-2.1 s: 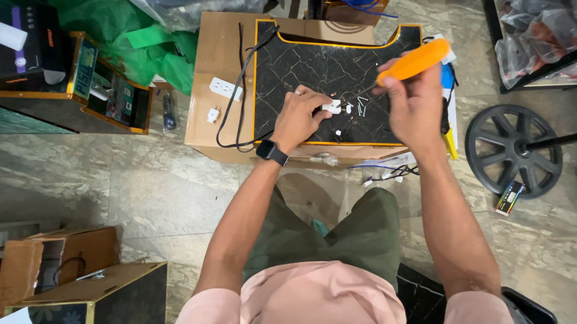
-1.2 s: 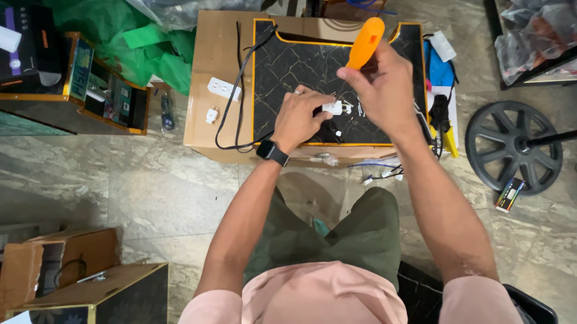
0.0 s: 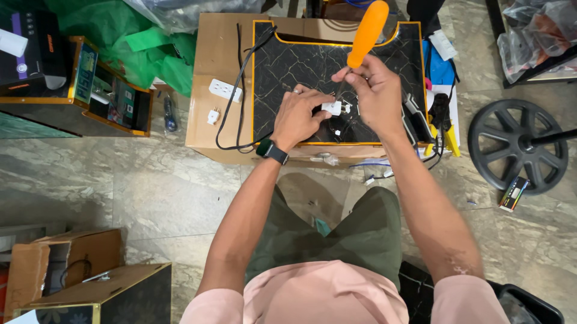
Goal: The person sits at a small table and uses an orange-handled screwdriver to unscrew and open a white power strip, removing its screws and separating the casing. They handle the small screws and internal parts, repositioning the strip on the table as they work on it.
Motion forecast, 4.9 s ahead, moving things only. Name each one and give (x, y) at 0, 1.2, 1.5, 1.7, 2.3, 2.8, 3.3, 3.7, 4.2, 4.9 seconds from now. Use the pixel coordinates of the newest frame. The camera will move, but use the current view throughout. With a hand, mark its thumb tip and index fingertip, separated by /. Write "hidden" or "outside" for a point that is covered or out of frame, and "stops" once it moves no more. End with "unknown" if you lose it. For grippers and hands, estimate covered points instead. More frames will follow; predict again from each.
orange-handled screwdriver: (356, 59) (361, 62) (359, 55) (375, 48) (388, 42) (374, 75) stops
left hand: (328, 116)/(333, 100) (328, 116)/(333, 100) (329, 116)/(333, 100) (329, 117)/(333, 96) (319, 96)/(324, 90) (322, 99)/(325, 97) (323, 102)/(324, 100) (325, 119)/(329, 87) (324, 115)/(327, 81) (324, 114)/(330, 104)
right hand: (349, 76)/(347, 61) (338, 81)/(343, 69) (348, 77)/(345, 73) (358, 71)/(356, 57) (387, 69)/(391, 57) (346, 99)/(340, 87) (330, 100)/(329, 96) (344, 94)/(343, 91) (335, 116)/(319, 104) (345, 105)/(344, 88)

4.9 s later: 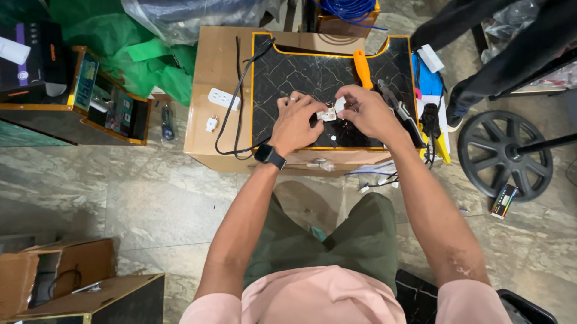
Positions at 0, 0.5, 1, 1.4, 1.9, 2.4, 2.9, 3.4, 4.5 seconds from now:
orange-handled screwdriver: (367, 83) (367, 83) (367, 83) (367, 83) (367, 83) (369, 85) (388, 55) (393, 58) (395, 55)
white plug body: (326, 114) (324, 115) (327, 113) (321, 113) (319, 105) (322, 107) stops
small brass plug prong: hidden hidden hidden (329, 124) (329, 124) (327, 117) (325, 109) (322, 101) (321, 104)
left hand: (320, 122)/(325, 112) (319, 123)/(325, 115) (317, 115)/(325, 109) (313, 110)/(321, 105) (310, 111)/(322, 97) (325, 114)/(329, 108) (320, 106)/(321, 98) stops
right hand: (340, 114)/(339, 97) (337, 116)/(333, 98) (333, 111)/(334, 93) (339, 114)/(339, 110) (336, 126)/(337, 124) (366, 97)/(376, 91) (376, 78)/(375, 78) (366, 68)/(366, 70) (365, 65)/(369, 73)

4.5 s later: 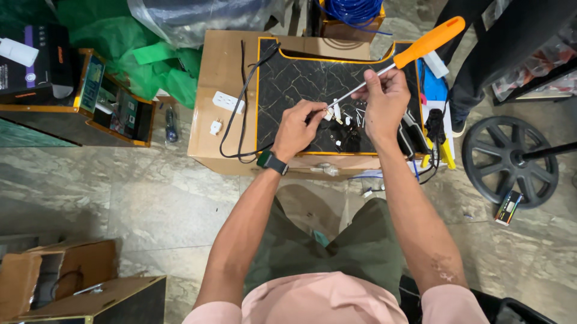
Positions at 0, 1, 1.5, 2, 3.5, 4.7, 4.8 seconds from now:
orange-handled screwdriver: (400, 60) (391, 61) (396, 64) (394, 67) (393, 56) (359, 92) (360, 92)
right hand: (370, 70)/(374, 78) (357, 72)/(364, 71) (401, 50)/(395, 54) (397, 65)/(408, 46) (373, 72)/(383, 51) (369, 103)/(366, 92) (369, 102)/(366, 94)

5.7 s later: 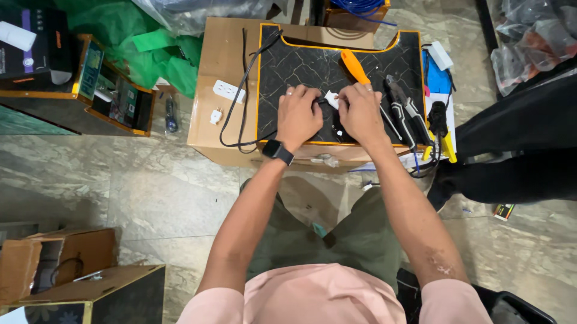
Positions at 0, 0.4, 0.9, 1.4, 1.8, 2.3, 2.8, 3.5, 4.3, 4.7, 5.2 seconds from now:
left hand: (314, 105)/(317, 95) (306, 96)/(312, 84) (319, 100)/(318, 95) (321, 99)/(323, 92) (326, 105)/(326, 101) (323, 101)/(322, 97) (323, 99)/(322, 94) (321, 98)/(319, 96) stops
right hand: (341, 102)/(340, 100) (342, 102)/(342, 100) (331, 118)/(329, 113) (340, 109)/(339, 103) (337, 100)/(337, 96) (334, 93)/(331, 96) (332, 93)/(331, 94) (330, 94)/(328, 94) (329, 97)/(329, 98) stops

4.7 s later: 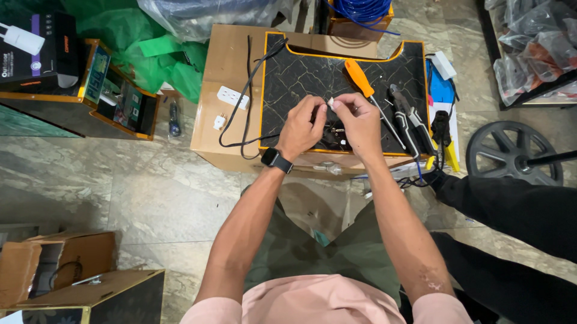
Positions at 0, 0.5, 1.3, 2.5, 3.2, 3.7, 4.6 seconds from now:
left hand: (324, 107)/(321, 105) (324, 107)/(322, 105) (328, 112)/(328, 105) (331, 113)/(332, 108) (330, 112)/(330, 108) (328, 113)/(330, 109) (329, 119)/(334, 114)
right hand: (336, 105)/(335, 102) (336, 106)/(335, 105) (343, 134)/(340, 130) (347, 121)/(347, 117) (338, 108)/(337, 113) (341, 112)/(337, 116) (340, 115)/(343, 124)

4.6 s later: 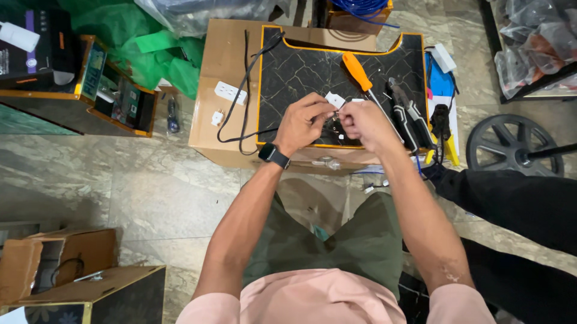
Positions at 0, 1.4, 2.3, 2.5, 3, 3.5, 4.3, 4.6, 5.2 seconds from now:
orange-handled screwdriver: (367, 86) (367, 86) (367, 86) (367, 86) (367, 86) (367, 86) (366, 83) (385, 38) (384, 41)
right hand: (339, 109)/(342, 118) (347, 115)/(348, 111) (342, 111)/(342, 105) (338, 119)/(340, 101) (340, 114)/(340, 108) (338, 113)/(337, 108) (377, 103)/(379, 100) (388, 69)/(385, 69) (359, 65)/(361, 61)

